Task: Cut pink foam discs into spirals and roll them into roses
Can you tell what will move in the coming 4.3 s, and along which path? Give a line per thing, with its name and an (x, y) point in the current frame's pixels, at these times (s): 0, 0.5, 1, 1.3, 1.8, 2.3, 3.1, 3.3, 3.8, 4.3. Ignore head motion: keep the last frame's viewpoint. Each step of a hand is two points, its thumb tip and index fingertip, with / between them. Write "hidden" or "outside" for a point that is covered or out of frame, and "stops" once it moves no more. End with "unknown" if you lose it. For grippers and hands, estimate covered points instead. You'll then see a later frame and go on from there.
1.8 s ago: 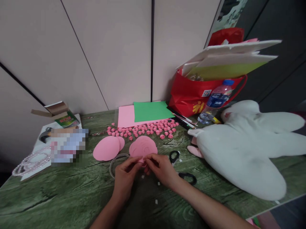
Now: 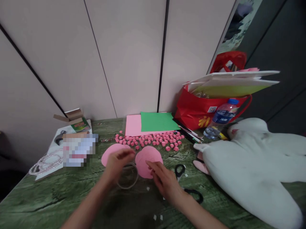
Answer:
small pink foam rose: (133, 153) (115, 131) (117, 132) stops
pink foam disc cut into a spiral: (149, 162) (149, 162) (149, 162) (149, 162) (150, 166) (150, 174) (162, 173) (172, 181) (154, 167) (155, 167)
left hand: (135, 154)/(134, 150) (117, 126)/(117, 127) unknown
right hand: (155, 173)/(146, 163) (156, 173)/(146, 169) (158, 171)/(148, 166) (154, 172)/(152, 166) (158, 169)/(155, 169) (160, 182)/(159, 182) (164, 163)/(163, 159) (165, 162)/(164, 156) (165, 164)/(160, 151) (161, 163)/(162, 149)

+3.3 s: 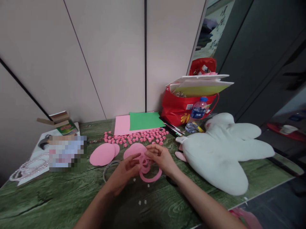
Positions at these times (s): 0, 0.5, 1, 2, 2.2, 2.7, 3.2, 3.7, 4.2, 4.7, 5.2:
pink foam disc cut into a spiral: (149, 167) (135, 158) (138, 160) (141, 160) (141, 160) (137, 158) (138, 166) (138, 167) stops
left hand: (141, 163)/(144, 153) (131, 154)/(132, 147) (133, 159)/(133, 151) (138, 164)/(136, 153) (138, 163)/(137, 155) (130, 157)/(132, 156) (136, 161)/(136, 161) (139, 166)/(140, 166) (138, 162)/(138, 167) (140, 165)/(139, 167) (140, 164)/(140, 167)
right hand: (146, 153)/(146, 149) (145, 155)/(144, 146) (144, 156)/(146, 144) (143, 160)/(144, 153) (144, 158)/(145, 153) (145, 159)/(146, 152) (143, 160)/(142, 159) (140, 164)/(140, 164) (141, 163)/(139, 164) (140, 169)/(139, 164) (140, 167)/(140, 166)

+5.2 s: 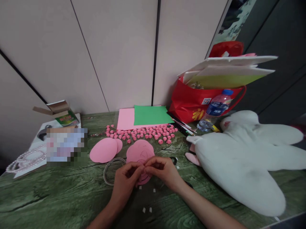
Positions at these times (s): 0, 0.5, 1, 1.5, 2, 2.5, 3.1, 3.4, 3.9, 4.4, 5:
left hand: (145, 167)/(144, 169) (144, 166)/(144, 168) (143, 166)/(144, 167) (144, 166)/(144, 169) (145, 168)/(146, 171) (145, 168)/(146, 171) (147, 170)/(149, 176) (147, 171)/(151, 178) (154, 185)/(156, 189) (152, 182)/(152, 190) (148, 174)/(152, 169)
right hand: (145, 171)/(145, 168) (147, 167)/(144, 165) (147, 166)/(143, 165) (146, 168)/(146, 168) (147, 168)/(147, 162) (147, 169)/(148, 159) (145, 175)/(147, 161) (144, 179)/(146, 164) (144, 187)/(139, 168) (142, 202)/(141, 167) (152, 169)/(145, 166)

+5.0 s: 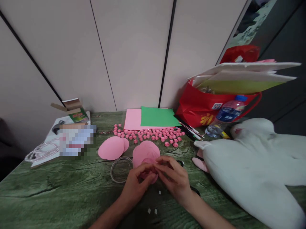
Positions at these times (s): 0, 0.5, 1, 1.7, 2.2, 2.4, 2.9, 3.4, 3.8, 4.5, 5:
left hand: (155, 174)/(160, 170) (153, 170)/(155, 171) (151, 168)/(154, 172) (152, 168)/(154, 168) (152, 168)/(155, 172) (152, 168)/(155, 173) (151, 167)/(155, 170) (152, 167)/(155, 173) (152, 167)/(155, 172) (152, 167)/(154, 175) (152, 167)/(155, 172)

